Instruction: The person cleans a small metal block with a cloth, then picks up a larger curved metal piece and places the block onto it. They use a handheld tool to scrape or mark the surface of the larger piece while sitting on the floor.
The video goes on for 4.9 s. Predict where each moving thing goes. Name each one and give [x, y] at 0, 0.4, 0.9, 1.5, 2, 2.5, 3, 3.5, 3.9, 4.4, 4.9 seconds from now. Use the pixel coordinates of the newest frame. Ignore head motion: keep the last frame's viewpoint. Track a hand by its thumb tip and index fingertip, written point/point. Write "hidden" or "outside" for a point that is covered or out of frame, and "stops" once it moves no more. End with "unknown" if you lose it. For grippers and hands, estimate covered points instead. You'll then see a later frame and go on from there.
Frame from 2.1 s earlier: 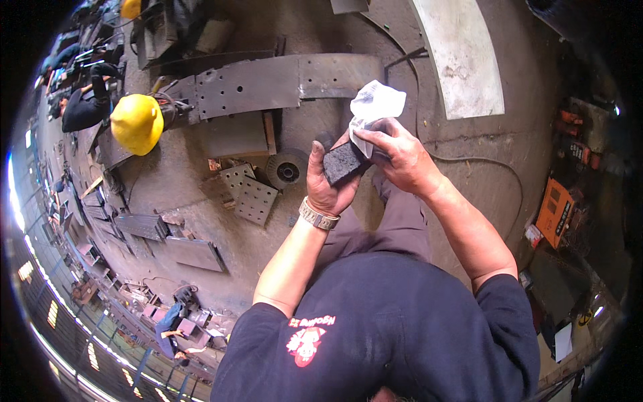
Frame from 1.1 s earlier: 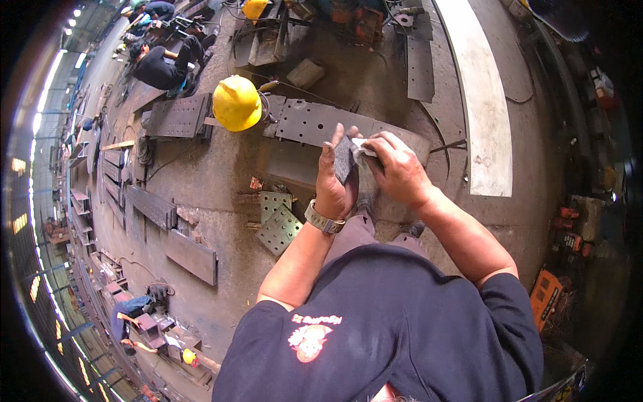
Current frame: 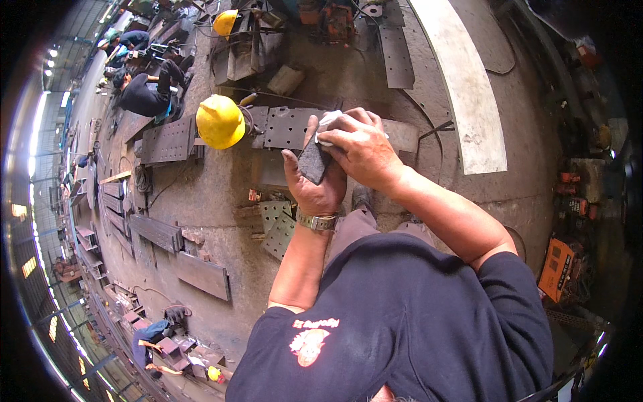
small dark metal block: [314, 159] [315, 158] [315, 156] [327, 141] [393, 141] [482, 181] [544, 181] [576, 181] [587, 163] [583, 135] [594, 118]
white cloth: [329, 127] [320, 146] [322, 128] [342, 129] [417, 126] [500, 173] [558, 199] [585, 182] [591, 167] [581, 189] [565, 236]
left hand: [276, 151]/[318, 117] [284, 143]/[321, 113] [273, 144]/[316, 112] [298, 131]/[328, 102] [364, 120]/[402, 105] [479, 151]/[503, 153] [556, 179]/[564, 190] [580, 161]/[584, 176] [588, 149]/[591, 159] [584, 121]/[584, 130] [595, 106]/[594, 116]
right hand: [331, 150]/[325, 137] [323, 172]/[313, 159] [332, 154]/[322, 145] [350, 162]/[343, 150] [417, 147]/[411, 134] [496, 191]/[495, 181] [551, 216]/[550, 206] [581, 192]/[580, 186] [590, 176]/[588, 171] [582, 191]/[583, 188] [570, 237]/[570, 235]

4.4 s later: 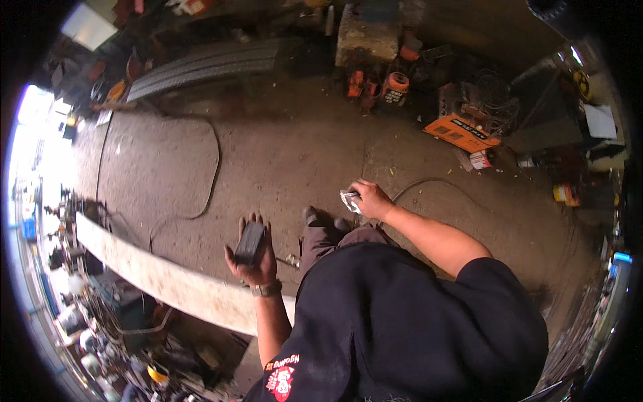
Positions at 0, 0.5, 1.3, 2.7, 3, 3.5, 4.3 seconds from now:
small dark metal block: [249, 244] [225, 155] [127, 219] [55, 166] [56, 165] [54, 168] [35, 167]
white cloth: [350, 200] [416, 192] [219, 93] [121, 96] [108, 98] [72, 114] [61, 122]
left hand: [225, 247]/[244, 218] [200, 156]/[227, 136] [116, 229]/[122, 214] [51, 170]/[55, 165] [53, 170]/[56, 165] [51, 173]/[54, 170] [32, 172]/[35, 167]
right hand: [352, 197]/[350, 189] [422, 180]/[419, 175] [221, 79]/[215, 80] [120, 88]/[122, 88] [107, 91]/[109, 91] [71, 109]/[71, 109] [60, 118]/[61, 118]

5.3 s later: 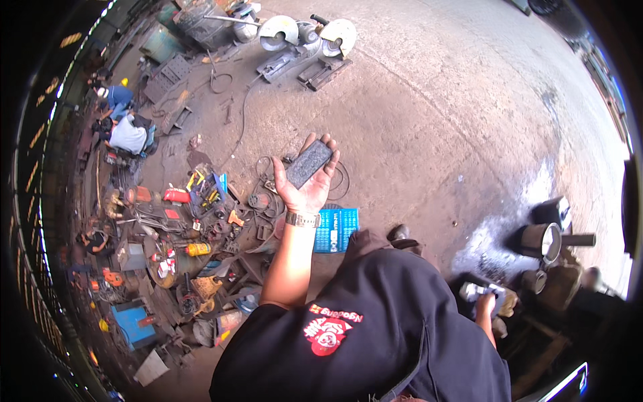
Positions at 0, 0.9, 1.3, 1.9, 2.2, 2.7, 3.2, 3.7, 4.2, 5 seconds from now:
small dark metal block: [308, 164] outside outside outside outside outside outside outside outside outside
white cloth: [474, 292] [468, 53] [445, 1] outside outside outside outside hidden hidden hidden
left hand: [275, 158]/[317, 136] outside outside outside outside outside outside outside outside outside
right hand: [480, 295]/[484, 295] [497, 117]/[500, 122] [446, 2]/[446, 3] [426, 0]/[432, 4] outside outside outside outside outside [315, 27]/[307, 33]

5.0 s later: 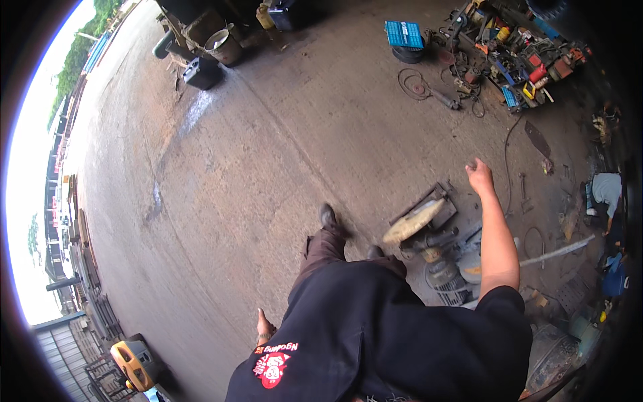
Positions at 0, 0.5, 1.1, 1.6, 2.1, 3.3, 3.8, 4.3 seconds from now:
small dark metal block: [278, 189] [240, 99] hidden hidden outside outside outside outside
left hand: [256, 304]/[266, 314] [231, 82]/[243, 91] [265, 45]/[265, 60] outside outside outside outside outside
right hand: [465, 168]/[472, 161] [402, 202]/[403, 202] [406, 32]/[412, 36] [407, 5]/[409, 7] outside outside outside outside

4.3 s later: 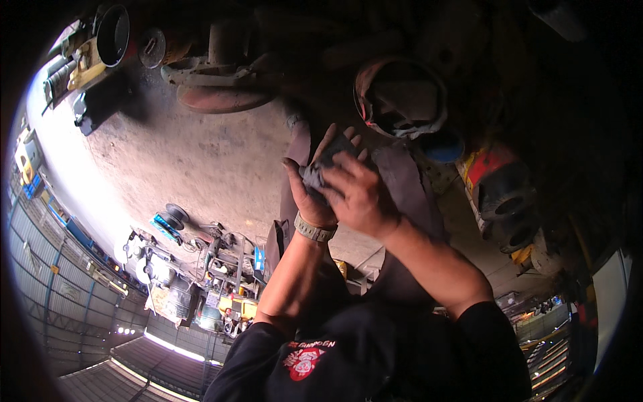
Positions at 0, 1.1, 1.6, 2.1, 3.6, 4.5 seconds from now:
small dark metal block: [337, 156] [275, 177] [285, 190] [296, 185] [323, 172] [168, 279]
dirty grey rag: [320, 175] [277, 204] [292, 161] [295, 153] [484, 77] hidden
left hand: [282, 159]/[337, 127] [227, 187]/[282, 142] [241, 183]/[290, 140] [249, 176]/[301, 140] [299, 163]/[331, 139] [142, 267]/[141, 244]
right hand: [331, 176]/[330, 163] [287, 210]/[287, 196] [309, 178]/[304, 159] [318, 170]/[303, 150] [480, 74]/[492, 80] [217, 321]/[190, 305]

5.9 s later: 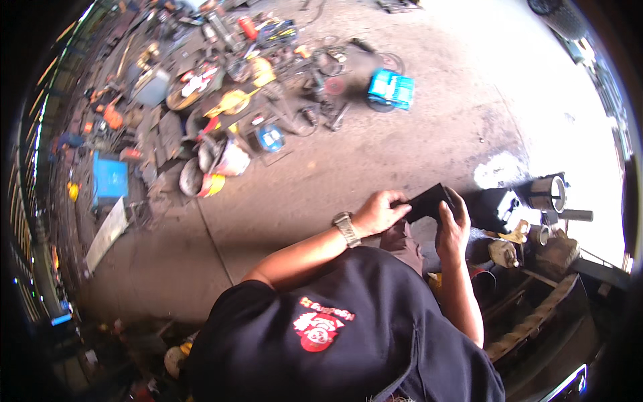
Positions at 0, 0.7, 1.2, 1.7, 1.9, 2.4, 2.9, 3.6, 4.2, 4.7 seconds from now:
small dark metal block: [427, 203] [486, 72] [491, 22] outside outside outside outside outside outside outside
curved brown welding shield: hidden hidden hidden hidden hidden hidden hidden [189, 59] [189, 59] [199, 70]
left hand: [408, 207]/[407, 205] [474, 62]/[473, 65] [481, 15]/[481, 17] outside outside outside outside outside [198, 38]/[198, 37] [212, 61]/[213, 63]
right hand: [443, 202]/[444, 191] [499, 75]/[494, 75] [498, 24]/[495, 24] outside outside outside outside outside outside outside

